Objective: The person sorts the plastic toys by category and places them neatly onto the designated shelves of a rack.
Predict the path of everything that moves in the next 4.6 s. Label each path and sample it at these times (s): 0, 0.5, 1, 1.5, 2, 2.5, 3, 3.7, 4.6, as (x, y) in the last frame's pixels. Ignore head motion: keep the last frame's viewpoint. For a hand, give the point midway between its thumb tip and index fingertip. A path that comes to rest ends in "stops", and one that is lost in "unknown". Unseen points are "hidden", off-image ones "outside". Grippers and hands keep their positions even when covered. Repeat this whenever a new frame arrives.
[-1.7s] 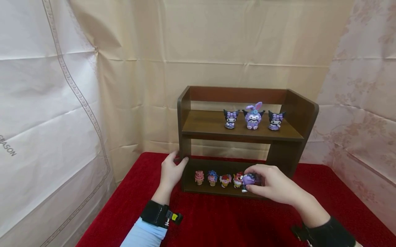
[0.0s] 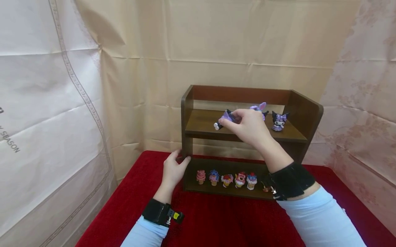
small purple and black Kuromi figurine: (226, 119) (217, 119) (211, 122) (209, 123) (208, 124) (209, 122) (209, 122) (207, 121) (207, 120)
right hand: (227, 123) (219, 121) (214, 124) (212, 126) (214, 120) (221, 105) (214, 118) (206, 118) (208, 120)

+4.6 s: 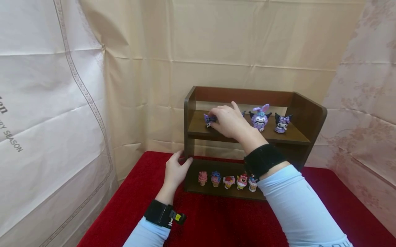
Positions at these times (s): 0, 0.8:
left hand: (190, 154) (184, 146)
right hand: (210, 121) (226, 109)

